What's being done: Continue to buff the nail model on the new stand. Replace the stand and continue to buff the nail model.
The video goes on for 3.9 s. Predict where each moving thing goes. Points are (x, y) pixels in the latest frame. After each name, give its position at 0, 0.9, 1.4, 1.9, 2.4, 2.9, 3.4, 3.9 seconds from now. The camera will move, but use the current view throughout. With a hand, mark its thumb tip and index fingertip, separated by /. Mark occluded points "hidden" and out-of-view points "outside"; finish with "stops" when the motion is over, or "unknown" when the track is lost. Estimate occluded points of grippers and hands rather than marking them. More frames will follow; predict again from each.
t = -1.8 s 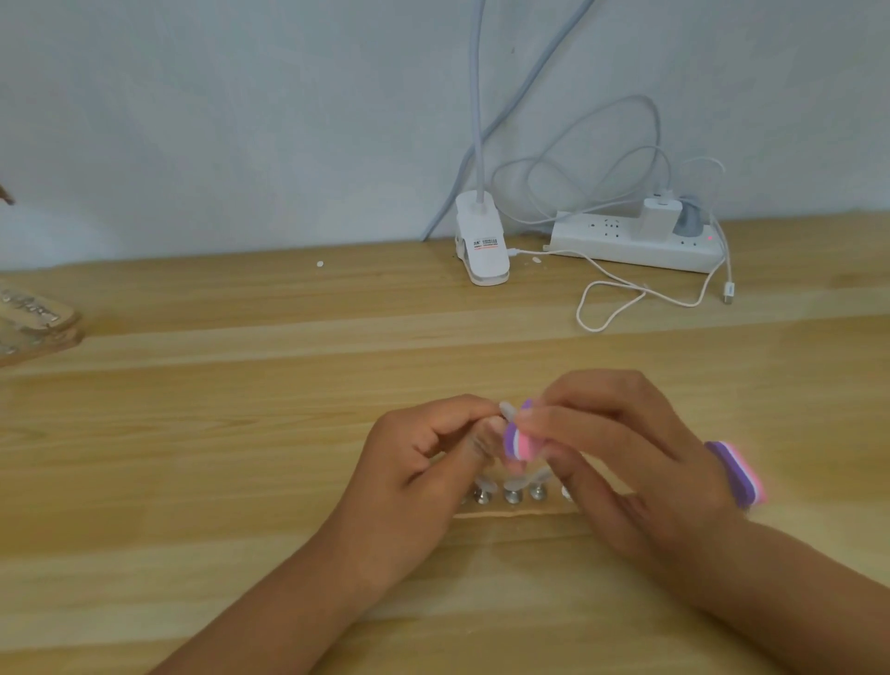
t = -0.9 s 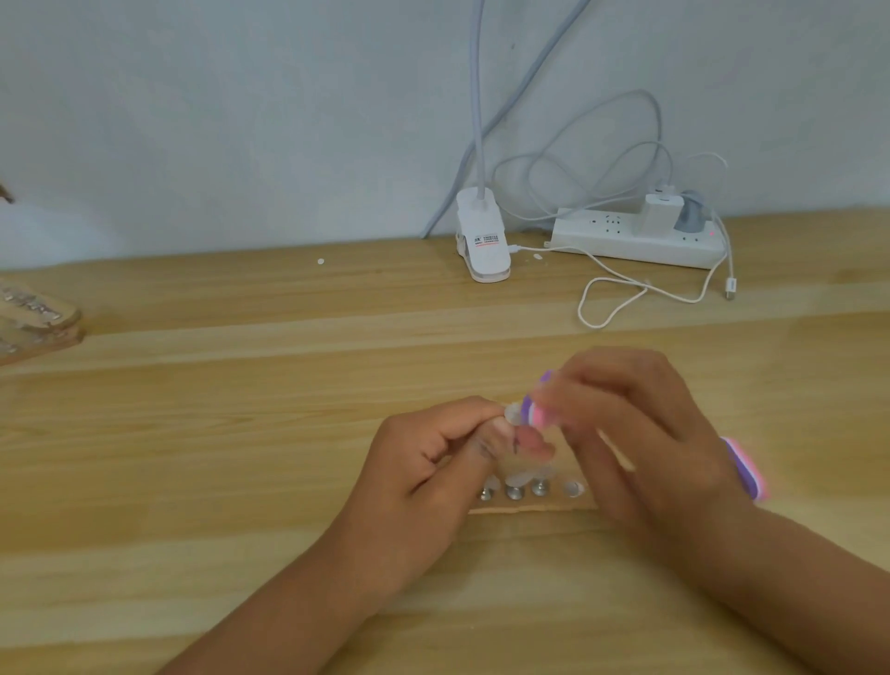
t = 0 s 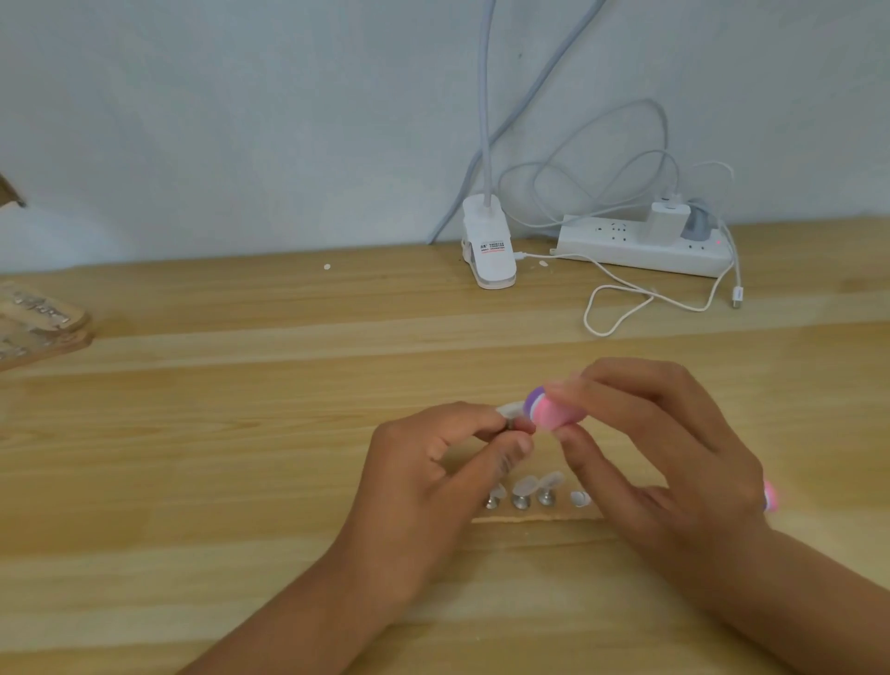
pink and purple nail buffer: (552, 408) (553, 389) (567, 395) (579, 400) (579, 400) (579, 400) (579, 400) hidden
clear amber nail stand: (530, 509) (530, 509) (530, 509) (526, 507) (525, 504) (536, 490) outside outside
nail tip on metal peg: (510, 412) (510, 410) (533, 434) (584, 489) (579, 484) (595, 474) outside outside
left hand: (527, 437)/(539, 441) (517, 426)/(539, 431) (531, 436)/(561, 431) (569, 541)/(563, 476) (551, 525)/(556, 490) (555, 498)/(551, 396) outside outside
right hand: (571, 408)/(555, 381) (587, 391)/(551, 374) (530, 462)/(507, 412) (581, 529)/(558, 491) (570, 499)/(573, 498) (585, 513)/(582, 494) outside outside

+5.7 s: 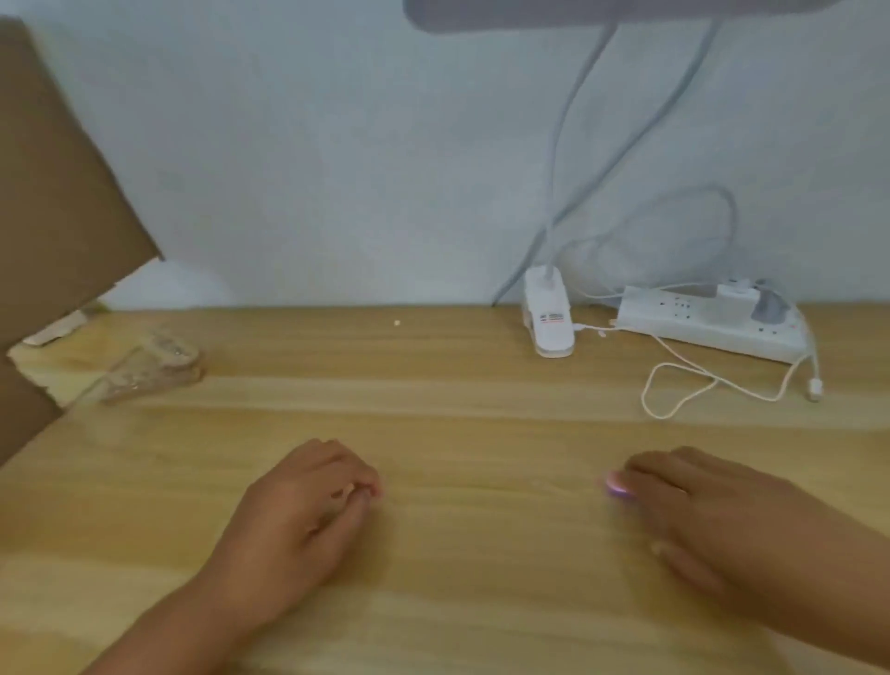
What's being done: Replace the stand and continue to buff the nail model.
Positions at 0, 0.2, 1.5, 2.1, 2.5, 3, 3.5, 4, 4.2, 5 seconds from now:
pink and purple nail buffer: hidden hidden (607, 462) (613, 494) (581, 530) (568, 544) (578, 545) (580, 532) (573, 553) (582, 543)
clear amber nail stand: (150, 381) (150, 381) (572, 505) (578, 518) stops

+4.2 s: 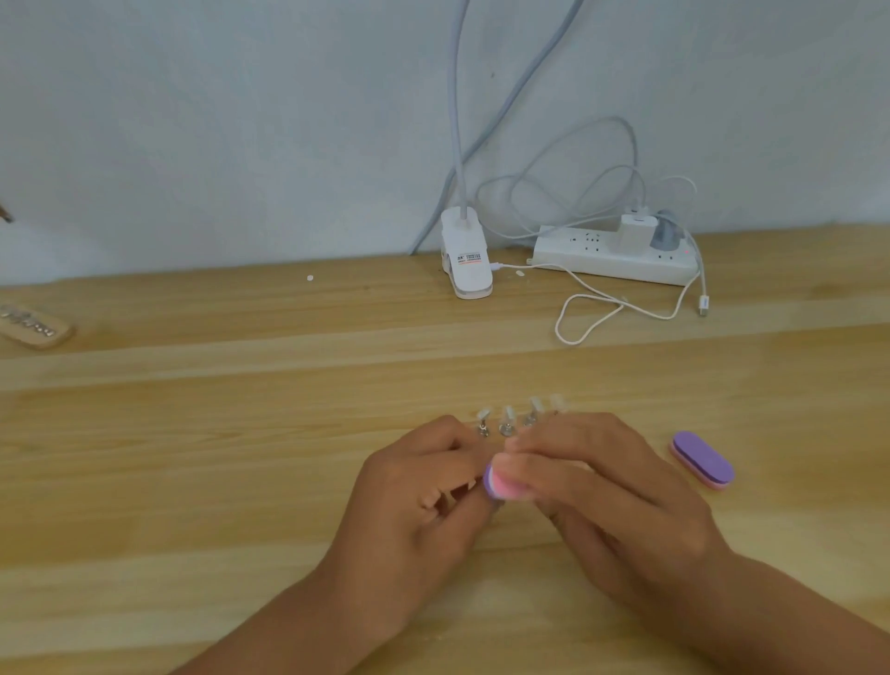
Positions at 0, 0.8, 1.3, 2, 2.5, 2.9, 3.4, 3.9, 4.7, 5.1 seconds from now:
pink and purple nail buffer: (505, 477) (511, 468) (519, 459) (517, 476) (524, 444) (546, 426) (520, 453) (531, 445) (539, 429) (509, 459)
nail tip on metal peg: hidden hidden hidden hidden (504, 445) (504, 445) (509, 454) (513, 463) (505, 446) hidden
left hand: (514, 466)/(524, 479) (521, 462)/(536, 473) (519, 465)/(533, 468) (522, 472)/(545, 487) (505, 467)/(530, 498) (492, 452)/(516, 486) (502, 453)/(512, 497) (513, 461)/(519, 506) (510, 458)/(523, 476) (513, 468)/(529, 457)
right hand: (532, 462)/(507, 438) (539, 455)/(514, 428) (540, 454)/(523, 429) (541, 463)/(525, 440) (548, 442)/(526, 425) (560, 429)/(550, 404) (542, 446)/(519, 430) (551, 446)/(525, 422) (551, 440)/(535, 408) (536, 455)/(510, 433)

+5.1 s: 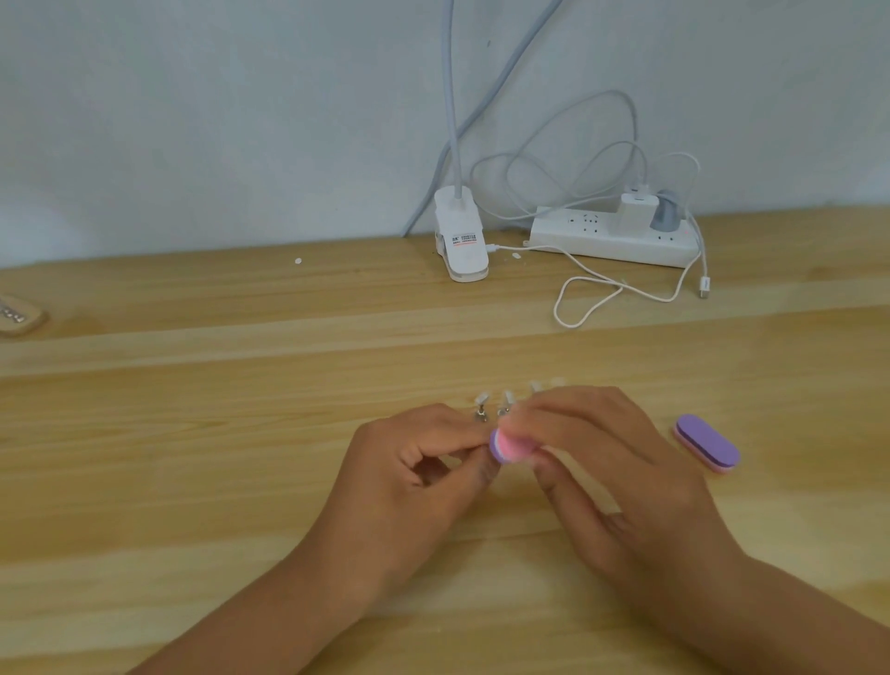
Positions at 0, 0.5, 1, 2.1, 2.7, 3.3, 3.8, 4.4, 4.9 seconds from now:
pink and purple nail buffer: (510, 444) (503, 464) (497, 469) (532, 432) (537, 435) (531, 428) (522, 426) (521, 428) (541, 400)
nail tip on metal peg: hidden hidden hidden (506, 443) (510, 440) (436, 370) (458, 400) stops
left hand: (514, 454)/(532, 441) (507, 453)/(529, 439) (503, 470)/(530, 458) (506, 453)/(530, 453) (506, 445)/(527, 472) (434, 379)/(462, 405) (467, 417)/(476, 390) (463, 434)/(466, 405) (487, 410)/(491, 395)
right hand: (538, 440)/(511, 417) (535, 451)/(503, 441) (530, 451)/(499, 432) (551, 435)/(528, 413) (553, 439)/(529, 423) (555, 425)/(529, 406) (544, 429)/(520, 409) (542, 431)/(518, 411) (551, 413)/(532, 391)

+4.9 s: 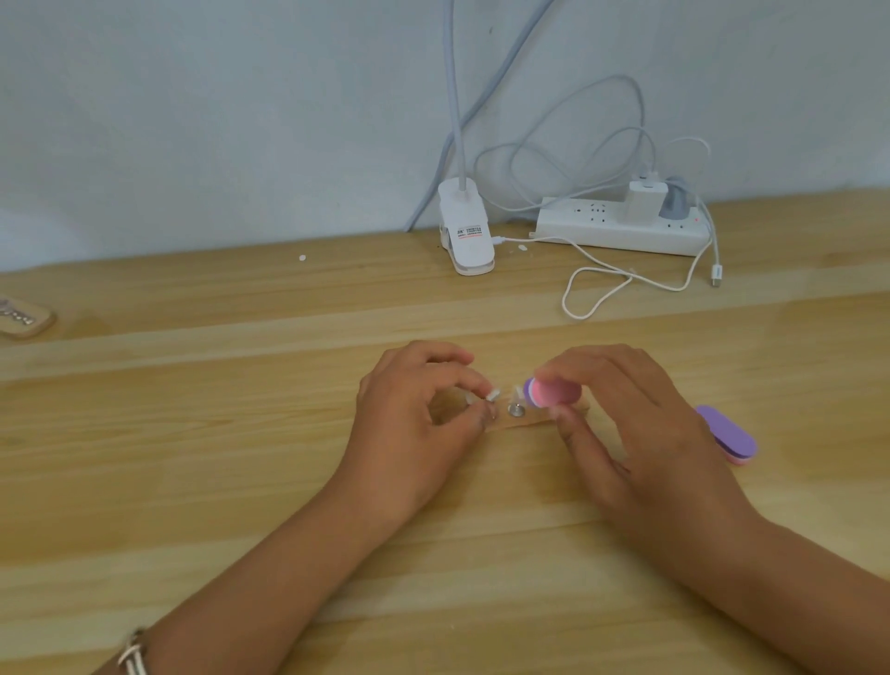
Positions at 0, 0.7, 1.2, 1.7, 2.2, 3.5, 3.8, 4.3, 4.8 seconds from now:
pink and purple nail buffer: (552, 392) (548, 412) (531, 430) (534, 420) (525, 445) (520, 455) (527, 427) (529, 421) (532, 418)
nail tip on metal peg: (492, 398) (513, 408) (517, 423) (521, 436) hidden hidden hidden hidden (520, 436)
left hand: (497, 404)/(501, 388) (517, 421)/(534, 405) (520, 429)/(531, 435) (517, 435)/(527, 440) (526, 448)/(528, 457) (518, 434)/(538, 443) stops
right hand: (562, 406)/(542, 383) (564, 415)/(543, 382) (557, 428)/(525, 405) (560, 417)/(531, 399) (559, 425)/(526, 414) (556, 433)/(517, 416) (564, 419)/(528, 406) (570, 420)/(529, 400) (562, 419)/(527, 394)

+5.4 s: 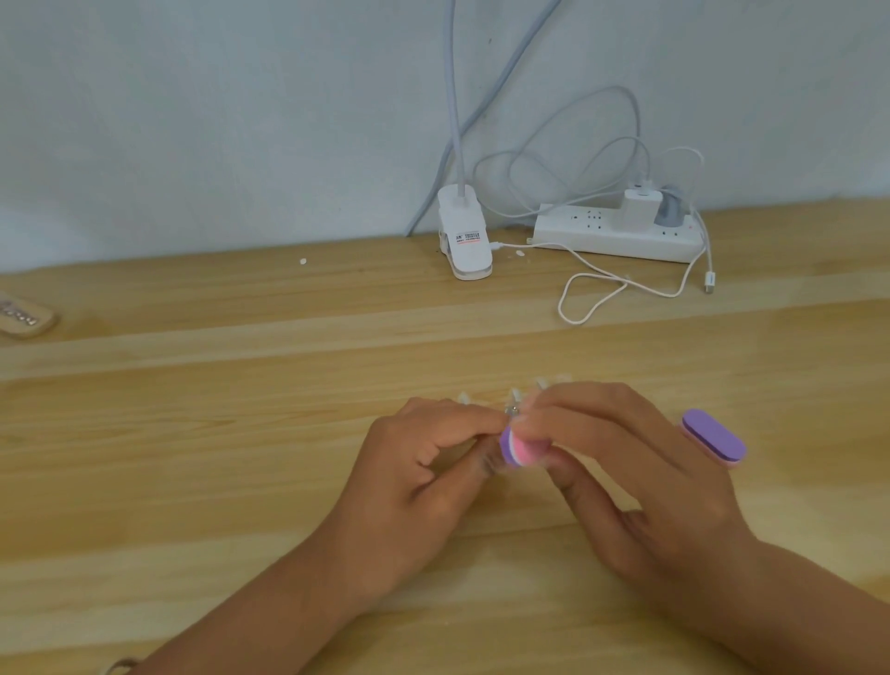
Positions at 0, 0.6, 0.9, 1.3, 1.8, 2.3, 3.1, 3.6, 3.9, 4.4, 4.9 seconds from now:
pink and purple nail buffer: (521, 444) (534, 439) (526, 444) (537, 417) (529, 431) (520, 441) (549, 404) (529, 421) (519, 439) (519, 438) (512, 455)
left hand: (520, 435)/(537, 438) (521, 447)/(547, 464) (523, 452)/(543, 476) (506, 441)/(535, 468) (501, 438)/(510, 487) (508, 445)/(506, 490) (502, 437)/(522, 430) (513, 443)/(527, 437) (524, 442)/(534, 423) (516, 438)/(528, 421) (509, 441)/(526, 428)
right hand: (551, 433)/(524, 409) (562, 423)/(537, 408) (555, 429)/(533, 418) (567, 416)/(539, 407) (562, 422)/(531, 411) (541, 432)/(509, 412) (574, 406)/(551, 373) (555, 419)/(522, 398) (546, 433)/(515, 411) stops

